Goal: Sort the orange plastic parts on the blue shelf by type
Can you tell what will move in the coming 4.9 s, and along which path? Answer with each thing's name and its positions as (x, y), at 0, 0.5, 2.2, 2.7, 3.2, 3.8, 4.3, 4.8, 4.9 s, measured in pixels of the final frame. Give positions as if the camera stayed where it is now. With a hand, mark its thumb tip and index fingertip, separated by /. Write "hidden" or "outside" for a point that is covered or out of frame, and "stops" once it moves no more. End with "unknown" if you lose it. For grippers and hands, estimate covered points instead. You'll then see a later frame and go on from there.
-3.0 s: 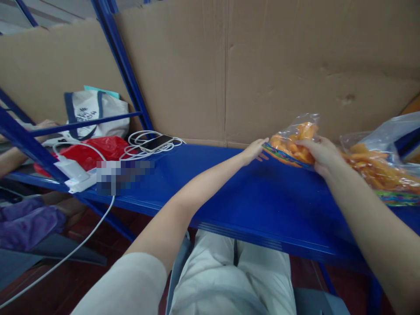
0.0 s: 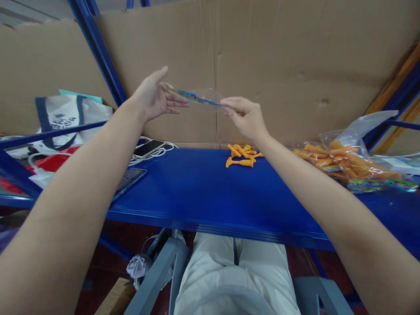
clear plastic parts bag with colorful header: (196, 99) (177, 151) (171, 157) stops
clear plastic parts bag with colorful header: (361, 166) (361, 166) (350, 157) (346, 156) (343, 143) (270, 162) (271, 166) (273, 169) (274, 169)
left hand: (161, 71)/(182, 93) (165, 158)/(166, 152) (197, 160)/(196, 156) (239, 166)/(244, 157) (242, 165)/(246, 159) (240, 163)/(240, 160) (244, 162)/(247, 153) (249, 152)/(250, 156) (247, 150)/(248, 154)
right hand: (221, 107)/(216, 103) (199, 170)/(193, 167) (329, 153)/(347, 151) (333, 161)/(352, 154) (339, 147)/(344, 146) (266, 166)/(265, 166) (291, 162)/(290, 167) (282, 167)/(293, 175) (282, 166)/(294, 173)

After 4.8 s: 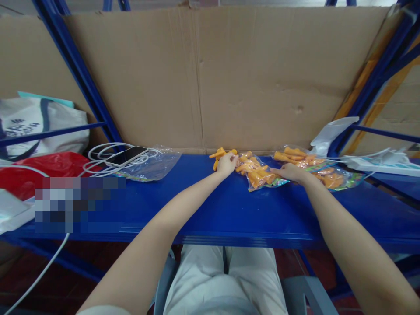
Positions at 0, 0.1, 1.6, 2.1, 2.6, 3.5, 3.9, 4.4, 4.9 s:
clear plastic parts bag with colorful header: (259, 172) (259, 173) (257, 141) (248, 137) (238, 112) (222, 145) (231, 146) (227, 159) (234, 154)
left hand: (235, 156)/(236, 160) (233, 154)/(235, 159) (243, 129)/(246, 125) (235, 111)/(237, 119) (213, 93)/(221, 101) (191, 151)/(201, 152) (201, 154)/(212, 154) (203, 149)/(211, 152) (200, 149)/(212, 153)

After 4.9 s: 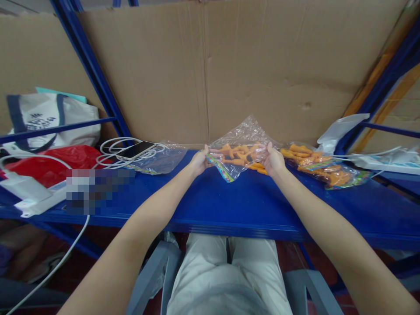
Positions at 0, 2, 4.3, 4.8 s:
clear plastic parts bag with colorful header: (239, 150) (160, 151) hidden (161, 147)
left hand: (206, 144)/(218, 148) (178, 168)/(181, 159) unknown
right hand: (266, 139)/(259, 145) (265, 140)/(259, 143) (299, 139)/(297, 141) (286, 161)/(292, 153)

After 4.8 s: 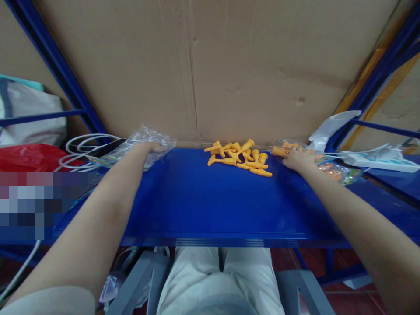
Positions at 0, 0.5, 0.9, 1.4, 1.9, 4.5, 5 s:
clear plastic parts bag with colorful header: (295, 152) (294, 142) (257, 148) (255, 162) (249, 160) (282, 125) (272, 122)
left hand: (169, 145)/(161, 146) (196, 149)/(197, 143) (234, 166)/(241, 145) (236, 163)/(244, 148) (230, 158)/(232, 148) (234, 160)/(236, 148) (247, 170)/(252, 157)
right hand: (278, 159)/(284, 151) (302, 139)/(299, 139) (269, 138)/(265, 138) (245, 157)/(250, 165) (267, 171)/(262, 162) (304, 99)/(296, 99) unknown

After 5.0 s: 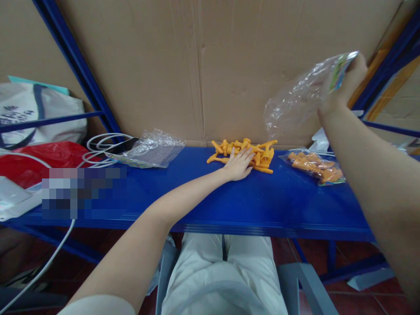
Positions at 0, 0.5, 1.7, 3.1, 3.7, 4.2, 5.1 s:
clear plastic parts bag with colorful header: (275, 122) (259, 118) (225, 157) (230, 174) (233, 170) (233, 178) (234, 178)
left hand: (250, 168)/(256, 156) (225, 134)/(241, 130) (203, 143)/(211, 141) (216, 154)/(225, 156) (215, 149)/(226, 154) (215, 149)/(215, 152) (212, 143)/(212, 152)

